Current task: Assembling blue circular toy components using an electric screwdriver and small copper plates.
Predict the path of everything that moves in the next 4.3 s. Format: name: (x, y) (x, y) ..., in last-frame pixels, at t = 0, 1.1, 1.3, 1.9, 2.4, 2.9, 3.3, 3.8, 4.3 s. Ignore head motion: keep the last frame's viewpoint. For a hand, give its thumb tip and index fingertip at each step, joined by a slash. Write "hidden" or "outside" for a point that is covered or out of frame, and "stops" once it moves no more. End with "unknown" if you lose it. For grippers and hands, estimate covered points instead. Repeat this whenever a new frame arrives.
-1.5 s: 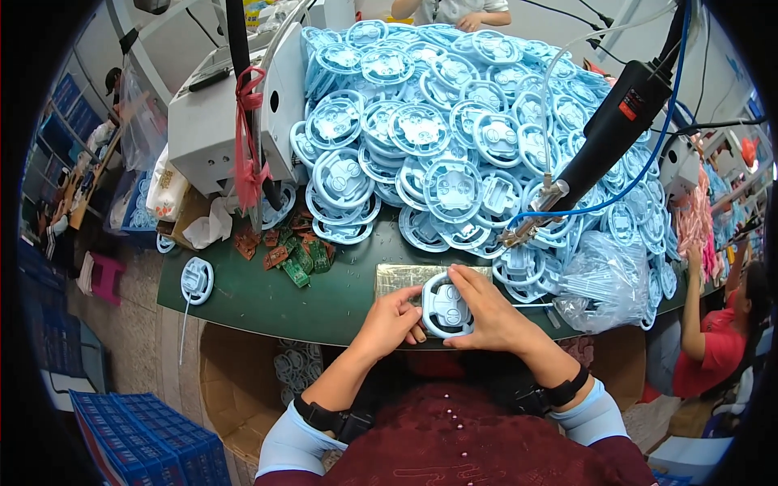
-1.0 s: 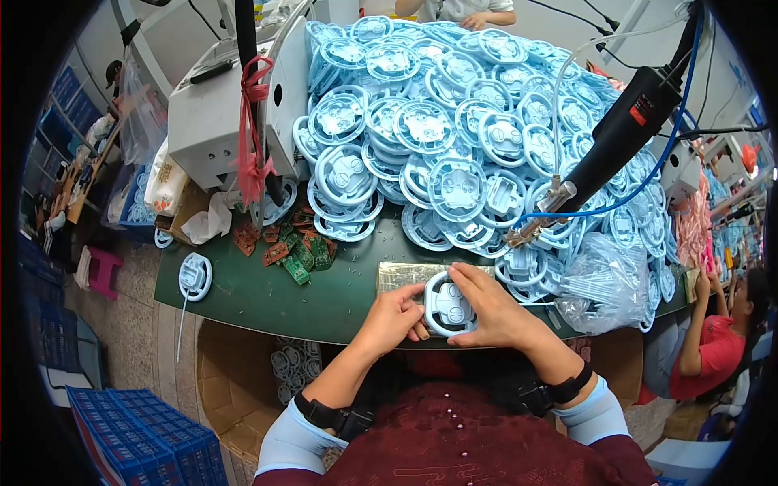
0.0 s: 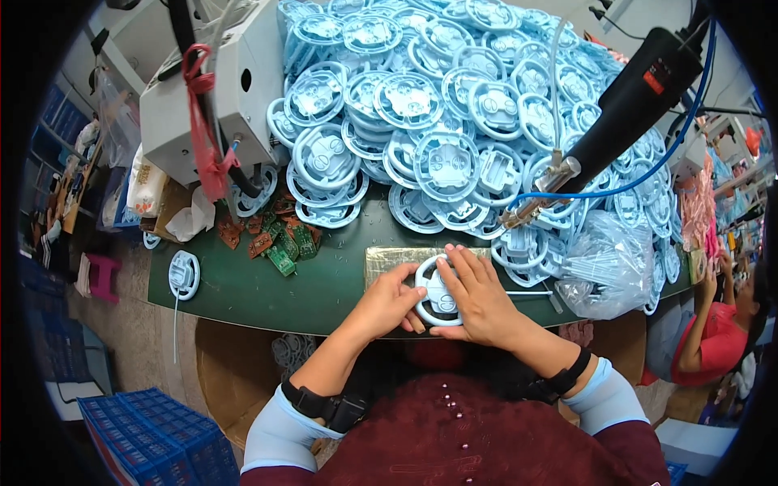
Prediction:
blue toy steering wheel with rod: (442, 292) (428, 299) stops
black electric screwdriver: (626, 112) (598, 105) (570, 103) (535, 98) (612, 97) (593, 139) (594, 164) (639, 196) (617, 204)
left hand: (424, 293)/(422, 274) (408, 302)/(408, 268) (422, 303)/(405, 251) (423, 300)/(407, 269) (423, 298)/(411, 260) (447, 328)/(436, 283) (444, 328)/(436, 281) (442, 317)/(432, 276) (451, 313)/(440, 272)
right hand: (435, 330)/(441, 262) (519, 138)/(529, 72) (485, 140)/(500, 79) (458, 147)/(474, 99) (516, 116)/(534, 62) (499, 173)/(525, 120) (490, 205)/(524, 144) (514, 230)/(555, 170) (494, 240)/(541, 188)

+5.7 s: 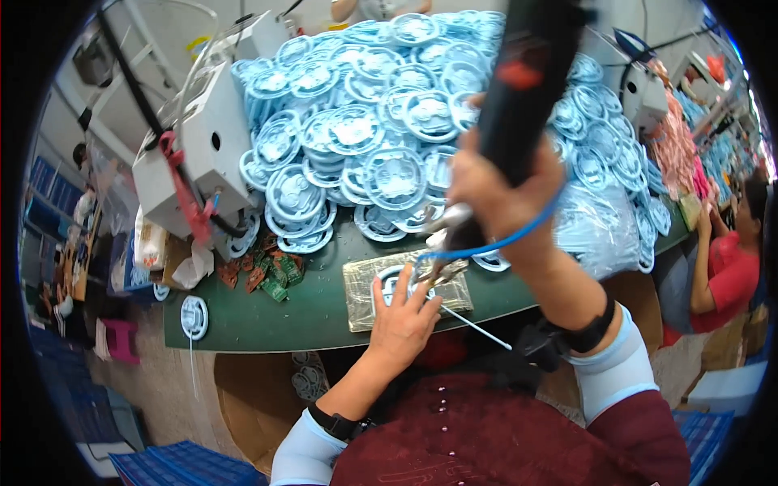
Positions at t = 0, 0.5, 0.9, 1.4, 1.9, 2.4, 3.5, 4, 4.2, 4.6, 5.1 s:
blue toy steering wheel with rod: (404, 293) (409, 304) (409, 302) (406, 293) (401, 295) (402, 293) (341, 316) (271, 367) (263, 376) hidden hidden
black electric screwdriver: (517, 115) (407, 116) (392, 119) (431, 81) (373, 161) (443, 89) (513, 73) stops
blue wheel base shell: hidden hidden hidden hidden hidden hidden hidden hidden hidden (322, 232) (381, 266)
left hand: (435, 316)/(438, 301) (447, 321)/(444, 316) (448, 318)/(444, 316) (443, 316)/(442, 311) (444, 312)/(446, 311) (437, 323)/(446, 311) (347, 337)/(321, 312) (259, 376)/(278, 360) (253, 386)/(277, 368) (277, 367)/(285, 364) (281, 296)/(278, 291)
right hand: (454, 162)/(466, 105) (348, 179)/(357, 110) (346, 184)/(349, 130) (334, 159)/(347, 62) (329, 223)/(328, 154) (372, 151)/(394, 77) (508, 272)/(510, 249) (423, 302)/(418, 289) (374, 297)/(370, 281) (337, 235)/(329, 226) (410, 276)/(402, 268)

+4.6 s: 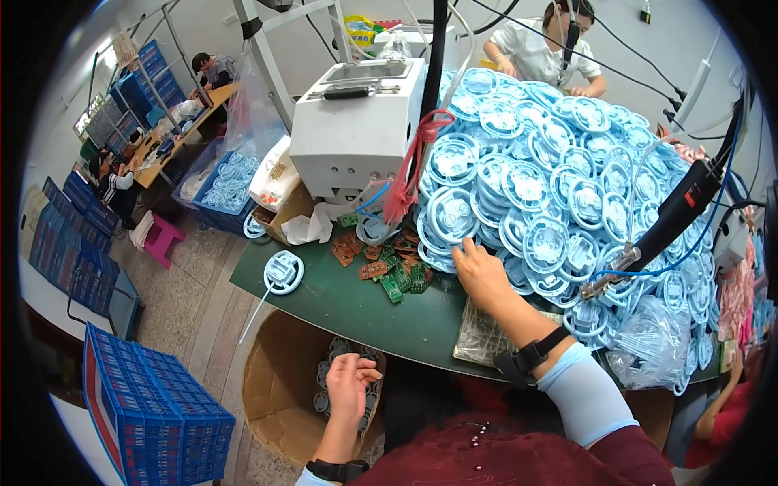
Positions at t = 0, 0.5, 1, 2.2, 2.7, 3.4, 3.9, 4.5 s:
blue wheel base shell: (452, 258) (500, 310) (526, 339) (520, 339) stops
small copper circuit board: hidden (373, 271) (474, 338) (518, 338) stops
thin blue plastic rod: hidden hidden hidden hidden hidden hidden (608, 371) (574, 361)
left hand: (348, 356)/(357, 357) (389, 297)/(391, 290) (467, 333)/(463, 326) (513, 338)/(522, 331) (515, 340)/(523, 334) (502, 349)/(516, 333) (509, 371)/(517, 334) (514, 369)/(519, 330)
right hand: (463, 266)/(461, 255) (519, 328)/(518, 318) (536, 371)/(538, 357) (529, 372)/(527, 357) (528, 371)/(526, 357) (623, 353)/(624, 349) (566, 353)/(563, 338) (544, 352)/(543, 345)

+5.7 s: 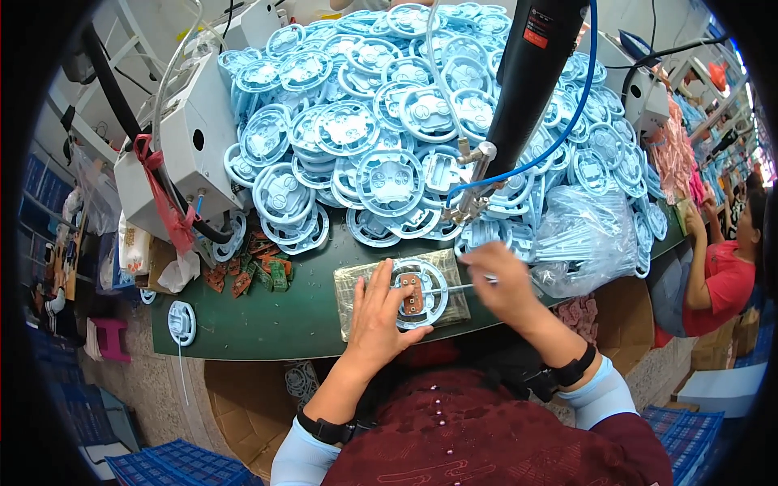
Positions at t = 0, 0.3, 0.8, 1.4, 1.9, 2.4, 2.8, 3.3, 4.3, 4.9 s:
black electric screwdriver: (529, 79) (514, 70) (504, 97) (495, 125) (487, 135) (493, 142) (485, 139) (484, 134) (462, 121) (478, 133)
left hand: (424, 331)/(409, 291) (423, 331)/(409, 291) (427, 324)/(408, 291) (428, 295)/(413, 290) stops
right hand: (477, 267)/(469, 256) (511, 130)/(501, 75) (441, 141)/(437, 82) (439, 164)/(438, 105) (439, 175)/(441, 110) (447, 174)/(444, 110) (443, 176)/(441, 111) (441, 170)/(442, 109) (440, 151)/(446, 93) (423, 177)/(433, 129)

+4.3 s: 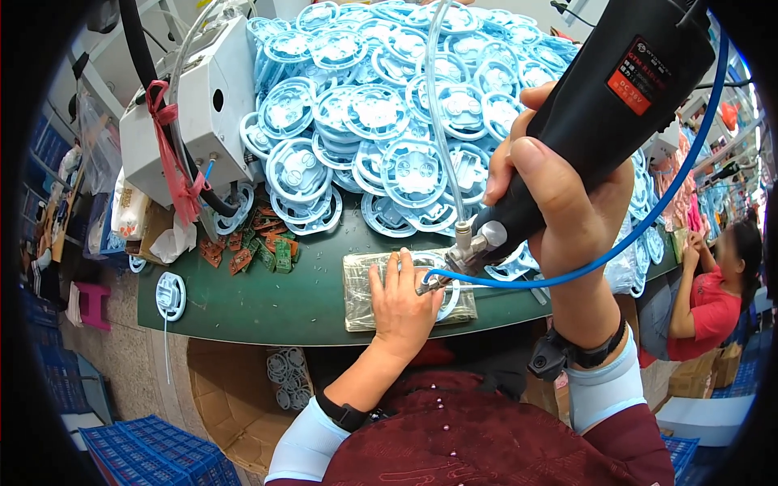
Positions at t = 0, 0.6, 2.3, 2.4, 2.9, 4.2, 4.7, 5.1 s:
black electric screwdriver: (592, 122) (569, 131) (524, 96) (517, 89) (613, 98) (592, 155) (595, 179) (691, 140)
left hand: (437, 293)/(423, 273) (435, 290)/(421, 273) (414, 328)/(420, 297) (416, 328)/(420, 296) (418, 325)/(419, 294) (419, 322)/(415, 293) (420, 322)/(417, 292) (409, 315)/(416, 289)
right hand: (518, 143)/(522, 91) (484, 166)/(497, 122) (453, 125)/(477, 89) (449, 132)/(468, 92) (526, 114)/(528, 60) (504, 192)/(518, 121) (500, 213)/(517, 154) (623, 156)/(618, 101)

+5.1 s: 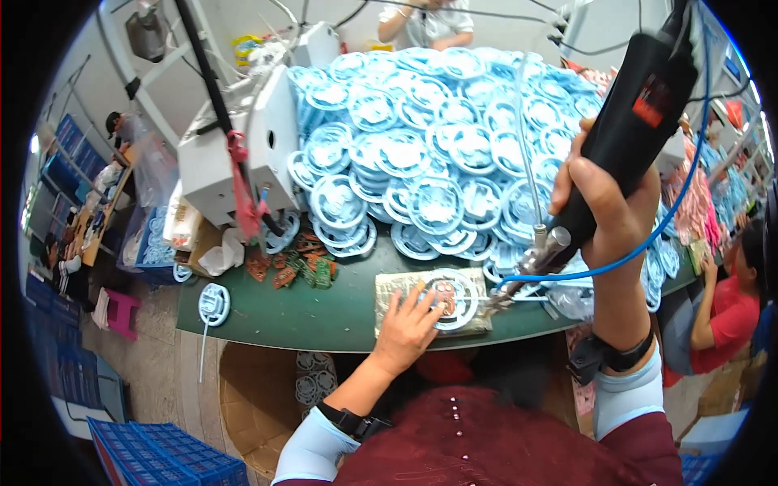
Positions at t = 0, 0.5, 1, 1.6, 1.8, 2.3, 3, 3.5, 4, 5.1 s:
black electric screwdriver: (626, 140) (594, 143) (570, 124) stops
blue wheel base shell: (445, 300) (390, 295) (424, 306) (429, 315) (426, 312) (428, 311) (422, 306) stops
small copper circuit board: (444, 299) (433, 303) (423, 307) hidden hidden hidden hidden hidden hidden hidden
thin blue plastic rod: (501, 299) (485, 303) (468, 308) (467, 307) (467, 306) (465, 305) (489, 308) (488, 307) (487, 310) (508, 327)
blue wheel cover shell: (435, 204) (435, 204) (435, 204) (434, 285) (426, 305) (429, 303) (427, 299) stops
left hand: (433, 330)/(439, 305) (363, 300)/(370, 292) (409, 336)/(416, 316) (425, 342)/(419, 320) (417, 344)/(396, 314) (437, 340)/(429, 281) (432, 332)/(422, 279) stops
right hand: (573, 167)/(574, 125) (556, 159)/(571, 136) (436, 257)/(441, 216) (440, 269)/(439, 271) (434, 293)/(443, 281) (462, 309)/(458, 291) (453, 312)/(455, 306) (452, 312)/(454, 306) (452, 312)/(454, 306) (450, 316)/(435, 292)

